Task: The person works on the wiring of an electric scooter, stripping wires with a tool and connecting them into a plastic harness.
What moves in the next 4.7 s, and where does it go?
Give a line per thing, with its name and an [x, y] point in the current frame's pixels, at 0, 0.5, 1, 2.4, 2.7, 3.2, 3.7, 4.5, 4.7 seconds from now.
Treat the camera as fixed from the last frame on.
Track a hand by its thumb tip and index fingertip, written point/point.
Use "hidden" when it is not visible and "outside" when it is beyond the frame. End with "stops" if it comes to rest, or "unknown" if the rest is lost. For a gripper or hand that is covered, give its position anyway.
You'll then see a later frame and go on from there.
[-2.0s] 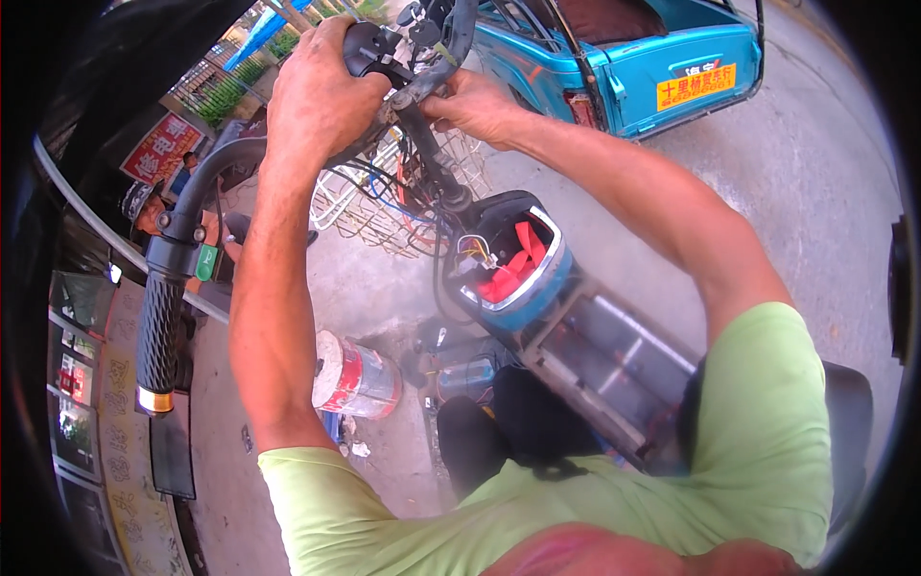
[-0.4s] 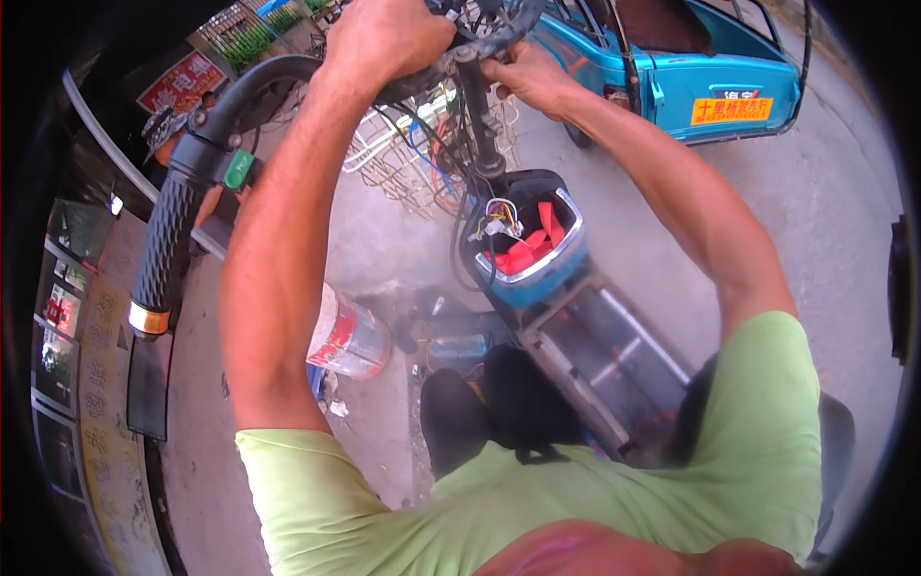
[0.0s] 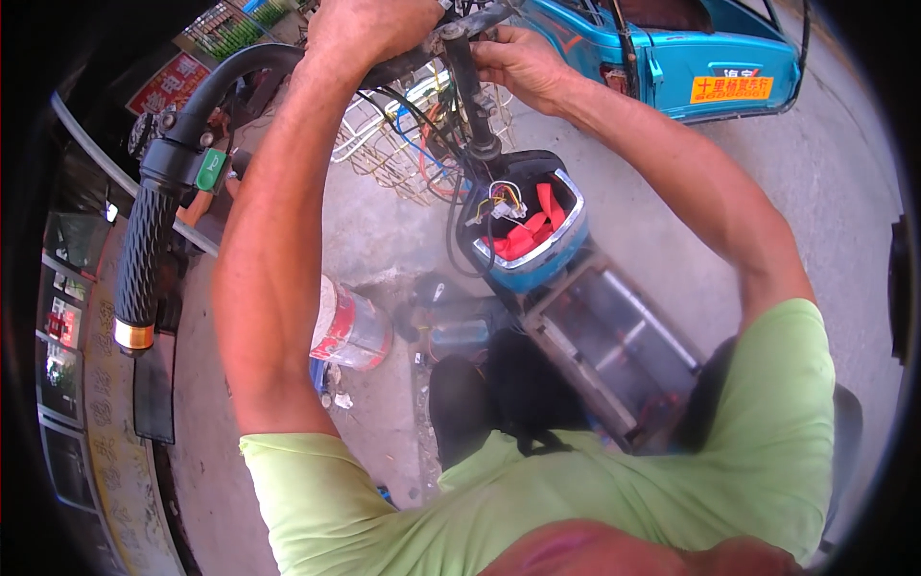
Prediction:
black scooter display unit: outside outside outside outside outside outside outside [440, 14] [428, 30]
left hand: [421, 0]/outside [424, 1]/outside [425, 4]/outside [417, 4]/outside [413, 8]/outside [411, 13]/outside [411, 1]/outside outside outside
right hand: [466, 47]/[456, 46] [463, 44]/[455, 36] [466, 41]/[457, 29] [458, 42]/[450, 39] [455, 38]/[448, 33] [459, 47]/[458, 42] [467, 40]/[460, 25] [470, 16]/[454, 21] [476, 10]/[450, 17]

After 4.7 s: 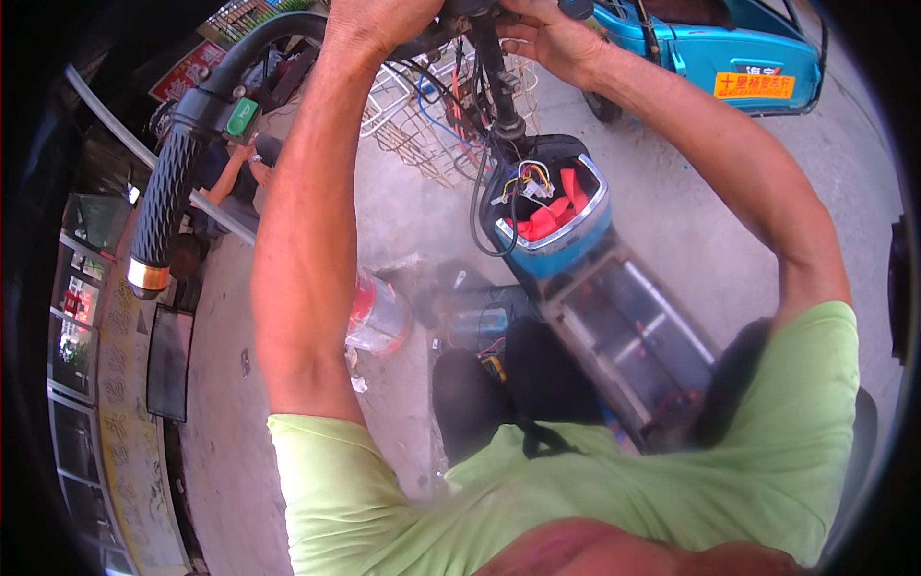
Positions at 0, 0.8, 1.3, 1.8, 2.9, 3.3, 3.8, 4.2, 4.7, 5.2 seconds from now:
black scooter display unit: [458, 6] hidden hidden [416, 48] hidden hidden hidden outside outside hidden
left hand: outside [422, 51]/[392, 43] [444, 38]/[433, 38] [449, 35]/[444, 47] [450, 28]/[453, 40] [445, 63]/[415, 53] outside outside outside outside
right hand: outside/[478, 0] outside/[492, 7] outside/[489, 4] outside/[483, 3] outside outside/[480, 3] outside/[478, 12] [509, 9]/[483, 14] [503, 24]/[479, 19] [499, 24]/[488, 24]

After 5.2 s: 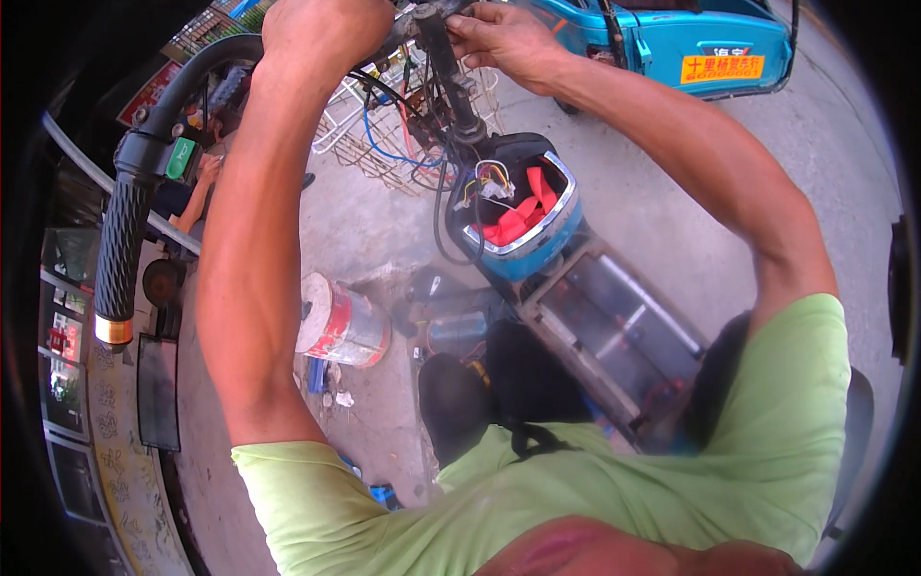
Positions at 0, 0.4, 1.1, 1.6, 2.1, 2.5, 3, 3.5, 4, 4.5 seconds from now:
right hand: [448, 25]/[436, 26] [448, 30]/[450, 43] [395, 39]/[376, 17] [405, 46]/[402, 29] [409, 36]/[395, 32] [402, 30]/[380, 20] [396, 33]/[356, 21] [387, 31]/[369, 32] [413, 49]/[365, 35] outside

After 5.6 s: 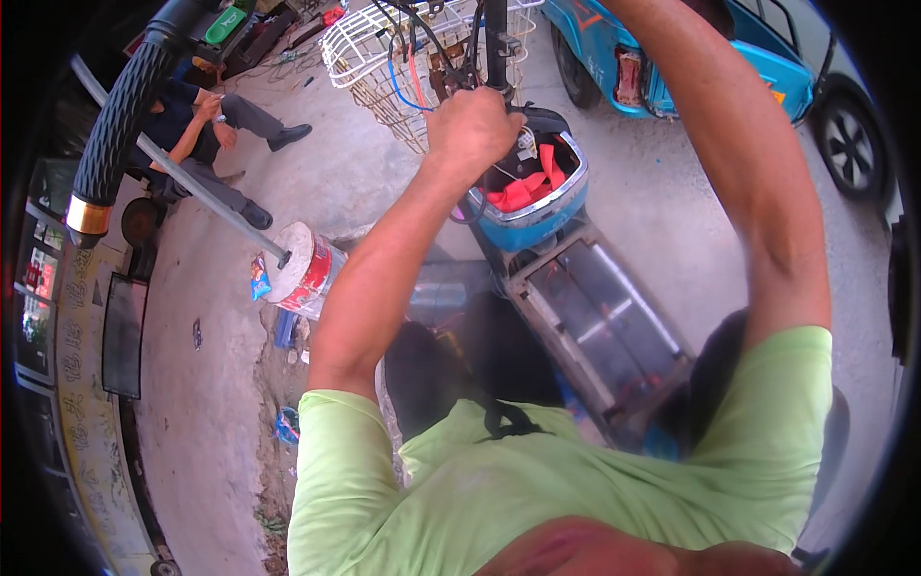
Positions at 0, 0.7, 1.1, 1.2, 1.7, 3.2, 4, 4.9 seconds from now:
wire bundle with white connectors: [521, 141] [527, 144] [531, 146] [501, 155] [426, 165] [481, 155] [467, 172] [461, 167]
left hand: [512, 118]/[494, 116] [517, 126]/[501, 121] [507, 134]/[495, 123] [479, 144]/[464, 131] [414, 155]/[406, 148] [447, 120]/[445, 89] [441, 160]/[443, 135] [431, 142]/[438, 111]

